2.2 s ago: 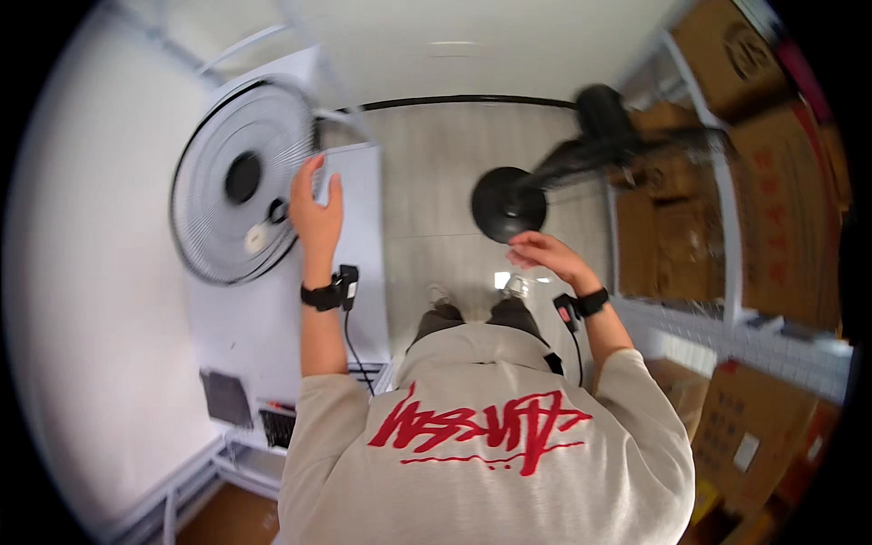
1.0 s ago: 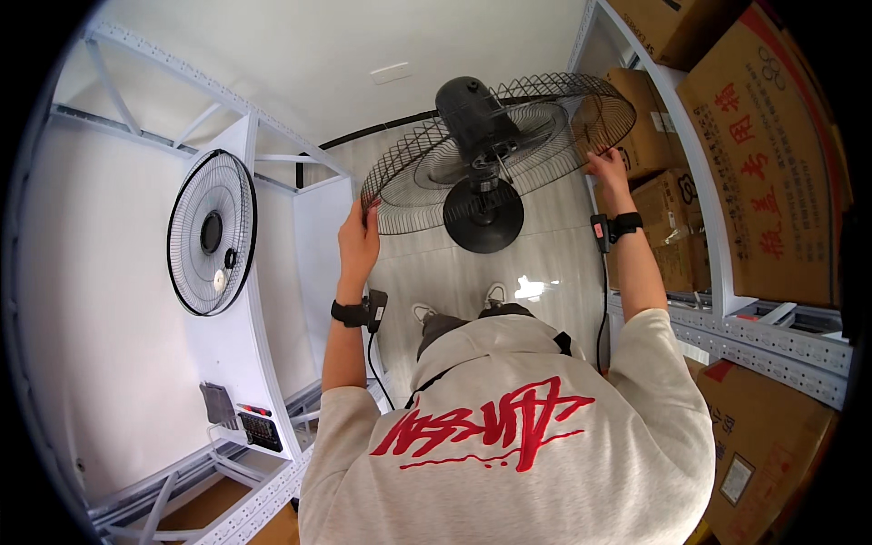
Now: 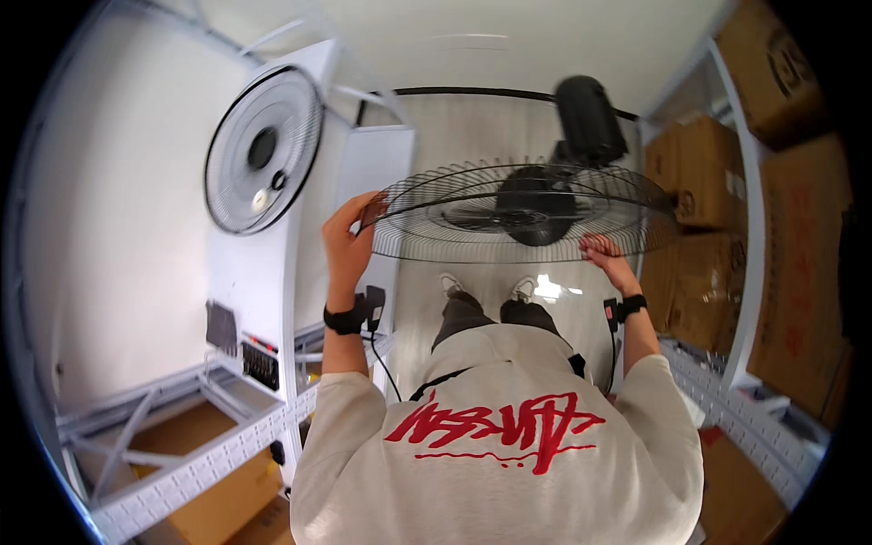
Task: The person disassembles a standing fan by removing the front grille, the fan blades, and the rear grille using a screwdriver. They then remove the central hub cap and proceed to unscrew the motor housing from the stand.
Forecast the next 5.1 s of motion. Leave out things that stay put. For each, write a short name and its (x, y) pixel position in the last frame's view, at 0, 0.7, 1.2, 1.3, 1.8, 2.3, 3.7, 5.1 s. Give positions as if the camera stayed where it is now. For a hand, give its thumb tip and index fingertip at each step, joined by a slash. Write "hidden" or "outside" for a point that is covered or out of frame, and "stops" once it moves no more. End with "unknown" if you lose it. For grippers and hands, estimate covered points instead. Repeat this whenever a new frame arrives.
black wire rear fan grille: (518, 214) (302, 161) (225, 169) (228, 165) (248, 144) (256, 150) stops
left hand: (366, 220)/(376, 193) (221, 254)/(191, 246) (228, 269)/(219, 258) (229, 264)/(222, 253) (235, 235)/(235, 229) (234, 232)/(244, 234) (450, 223)/(442, 221) (541, 244)/(541, 240)
right hand: (591, 250)/(586, 238) (440, 210)/(428, 191) (334, 147)/(334, 152) (326, 134)/(330, 146) (324, 108)/(341, 122) (326, 116)/(346, 124) (559, 260)/(557, 269) (611, 294)/(607, 301)

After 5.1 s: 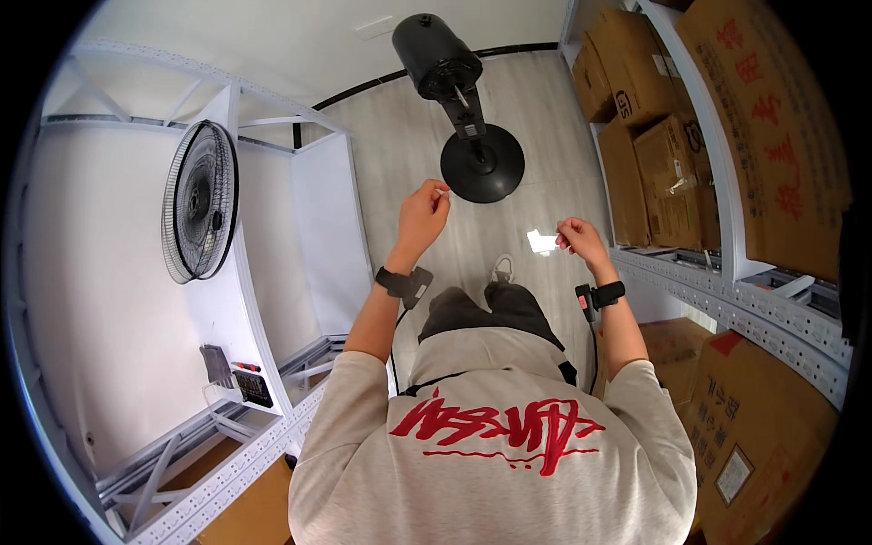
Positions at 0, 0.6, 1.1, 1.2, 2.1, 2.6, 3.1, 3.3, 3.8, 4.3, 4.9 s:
black fan stand with motor: (463, 112) (463, 112) (463, 112) (463, 112) (463, 112) (463, 112) (463, 112) (463, 112) (469, 115) (457, 154) (452, 193)
red and black screwdriver: (245, 365) (245, 365) (245, 365) (245, 365) (241, 362) (225, 341) (354, 170) (468, 176) (511, 182) (490, 143) (477, 188)
left hand: (445, 194)/(445, 190) (430, 194)/(430, 187) (358, 219)/(356, 211) (333, 234)/(330, 226) (254, 351)/(252, 356) (239, 339)/(234, 345) (356, 180)/(352, 162) (433, 149)/(413, 121) (473, 109)/(464, 97) (460, 148)/(450, 127) (456, 194)/(449, 166)
right hand: (559, 223)/(558, 232) (549, 205)/(549, 213) (446, 184)/(452, 191) (405, 184)/(413, 189) (247, 334)/(253, 330) (258, 289)/(263, 287) (359, 184)/(360, 178) (464, 186)/(465, 193) (505, 183)/(498, 189) (476, 151)/(485, 134) (462, 192)/(471, 168)

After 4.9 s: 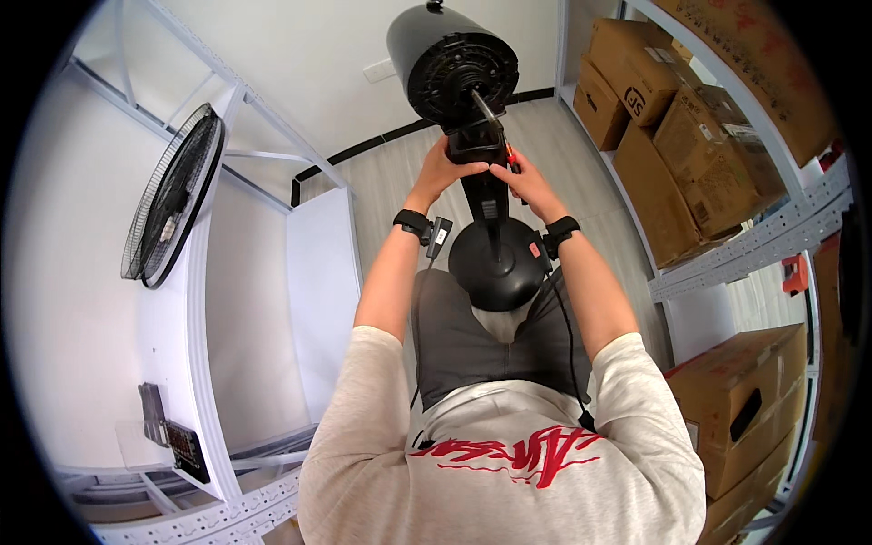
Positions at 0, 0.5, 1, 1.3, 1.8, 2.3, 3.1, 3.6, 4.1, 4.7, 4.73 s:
black fan stand with motor: (480, 166) (478, 168) (478, 179) (477, 167) (471, 152) (467, 159) (465, 158) (463, 161) (463, 160) (470, 156) (470, 156)
red and black screwdriver: (511, 155) (516, 172) (517, 198) (520, 207) (560, 144) (551, 126) (509, 135) (503, 135) (509, 132) (506, 140) (508, 141)
left hand: (485, 165)/(472, 139) (485, 174)/(467, 142) (482, 170)/(442, 130) (488, 165)/(455, 133) (472, 144)/(439, 111) (437, 50)/(429, 10) (443, 48)/(435, 13) (442, 47)/(433, 13) (427, 41)/(432, 13) (419, 40)/(427, 16) (419, 41)/(426, 16)
right hand: (492, 167)/(497, 148) (500, 172)/(505, 160) (516, 202)/(504, 188) (521, 211)/(509, 199) (558, 174)/(560, 153) (564, 144)/(573, 127) (526, 150)/(535, 131) (521, 150)/(527, 130) (531, 136)/(535, 133) (511, 153)/(533, 159) (508, 153)/(531, 161)

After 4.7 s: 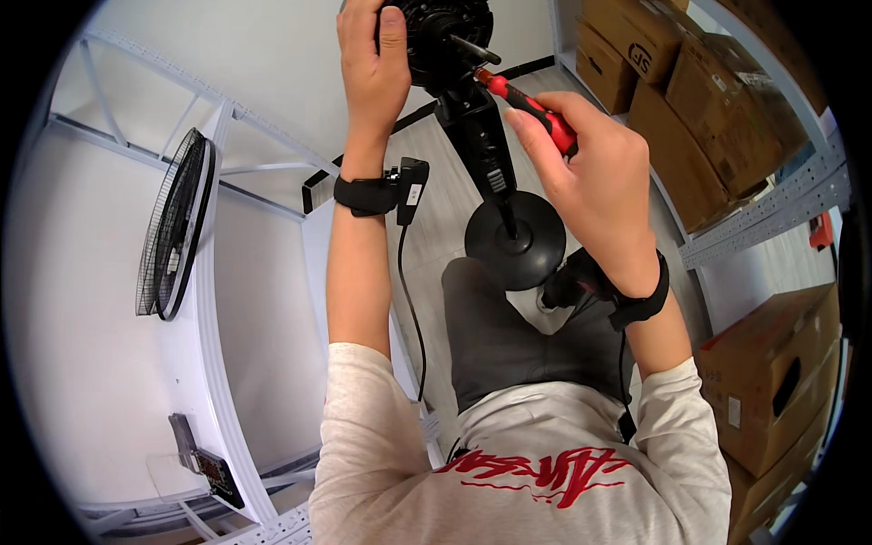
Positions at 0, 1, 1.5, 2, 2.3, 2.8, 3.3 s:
black fan stand with motor: (473, 129) (483, 127) (479, 126) (481, 118) (475, 99) (481, 87) (487, 75)
right hand: (517, 116)/(545, 123) (532, 112)/(559, 108) (531, 115)/(536, 101) (527, 121)/(555, 121) (529, 120)/(532, 99) (526, 127)/(530, 94) (521, 120)/(526, 90)

